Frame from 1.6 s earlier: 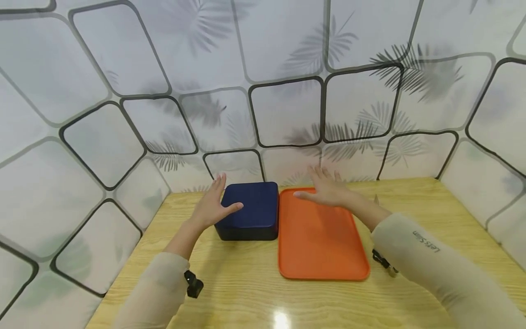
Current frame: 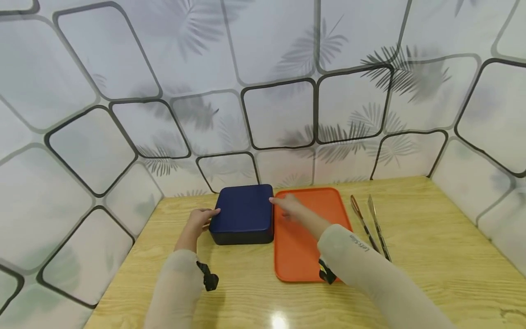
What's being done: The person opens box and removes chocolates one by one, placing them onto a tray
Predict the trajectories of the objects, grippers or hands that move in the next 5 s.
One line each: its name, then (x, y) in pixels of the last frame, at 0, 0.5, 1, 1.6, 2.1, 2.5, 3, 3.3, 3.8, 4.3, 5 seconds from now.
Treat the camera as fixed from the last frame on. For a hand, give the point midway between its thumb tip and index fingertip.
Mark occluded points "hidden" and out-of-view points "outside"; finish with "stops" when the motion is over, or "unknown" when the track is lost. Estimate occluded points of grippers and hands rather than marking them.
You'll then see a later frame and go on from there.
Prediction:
navy blue box lid: (242, 208) (243, 208) (243, 208) (243, 208) (243, 209) (242, 205) (241, 199) (242, 199) (239, 202) (239, 214) (234, 231)
left hand: (215, 210) (217, 211) (218, 212) (219, 213) (219, 213) (218, 212) (216, 207) (219, 206) (215, 207) (211, 215) (204, 235)
right hand: (275, 200) (269, 211) (269, 214) (272, 208) (268, 209) (267, 204) (264, 198) (268, 198) (267, 201) (268, 216) (263, 234)

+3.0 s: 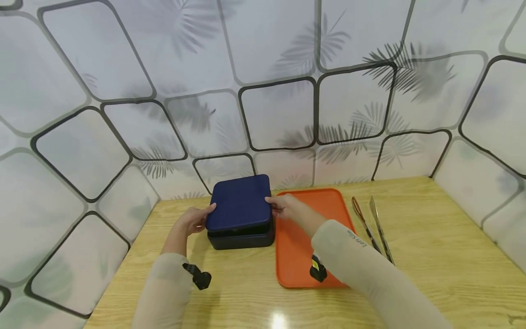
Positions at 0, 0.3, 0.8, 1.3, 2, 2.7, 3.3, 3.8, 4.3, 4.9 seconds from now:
navy blue box lid: (240, 202) (240, 202) (237, 206) (237, 218) (232, 236) (234, 271) (233, 290) (234, 290) (236, 289) (238, 287)
left hand: (214, 210) (217, 209) (213, 211) (209, 219) (201, 240) (199, 273) unknown
right hand: (264, 200) (267, 201) (267, 205) (267, 219) (262, 239) (267, 273) (267, 295) (271, 297) (274, 300) (278, 302)

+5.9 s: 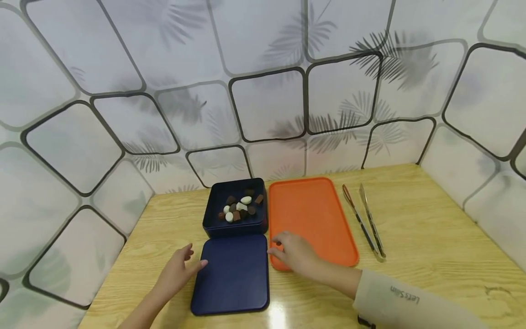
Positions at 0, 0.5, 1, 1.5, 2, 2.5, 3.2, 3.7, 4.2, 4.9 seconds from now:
metal tongs: (365, 222) (365, 222) (365, 222) (365, 222) (365, 222) (365, 222) (365, 222) (363, 219) (365, 216) (347, 215)
left hand: (200, 252) (205, 220) unknown
right hand: (271, 248) (280, 233) (287, 226) (302, 214) (322, 208) (346, 203) (363, 209) (360, 219) (362, 215) (346, 216)

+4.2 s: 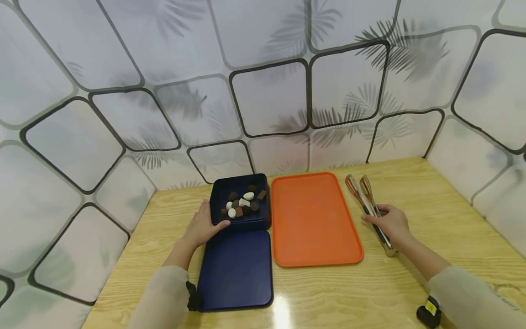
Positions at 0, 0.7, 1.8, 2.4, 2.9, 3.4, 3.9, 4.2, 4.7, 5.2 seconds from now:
metal tongs: (372, 214) (354, 213) (303, 192) (284, 192) (268, 195) (257, 195) (252, 195) (252, 195) (254, 195) (259, 190)
white rectangular chocolate: (244, 203) (244, 203) (244, 203) (244, 203) (244, 203) hidden hidden hidden hidden (244, 190)
right hand: (367, 211) (350, 212) (311, 200) (291, 200) (274, 202) (265, 203) (262, 205) (260, 205) (261, 202) (265, 197)

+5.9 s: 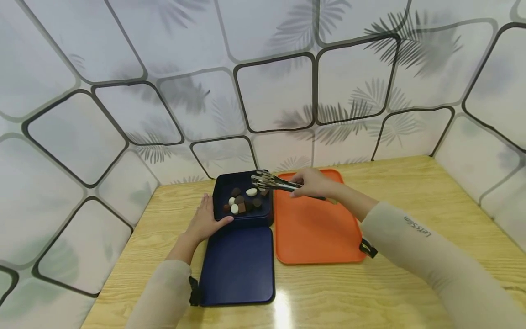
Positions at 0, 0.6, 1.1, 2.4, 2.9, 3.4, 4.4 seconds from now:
metal tongs: (290, 187) (322, 196) (329, 200) (318, 196) (306, 194) (291, 195) (270, 205)
white rectangular chocolate: (261, 184) (286, 194) (282, 199) stops
right hand: (289, 191) (318, 198) (326, 203) (315, 200) (304, 198) (289, 198) (273, 208)

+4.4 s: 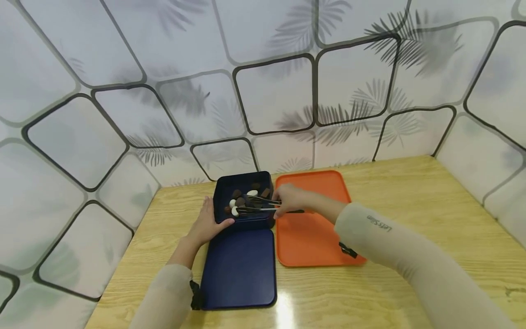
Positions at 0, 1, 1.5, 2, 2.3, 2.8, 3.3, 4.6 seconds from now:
metal tongs: (271, 207) (269, 206) (268, 208) (273, 205) (276, 201) (289, 201) (312, 200) (343, 208)
dark round chocolate: (251, 210) (251, 210) (250, 208) (249, 204) (249, 197) (255, 192) (277, 189) (299, 206)
right hand: (274, 210) (274, 210) (274, 214) (278, 214) (278, 209) (287, 206) (309, 205) (339, 213)

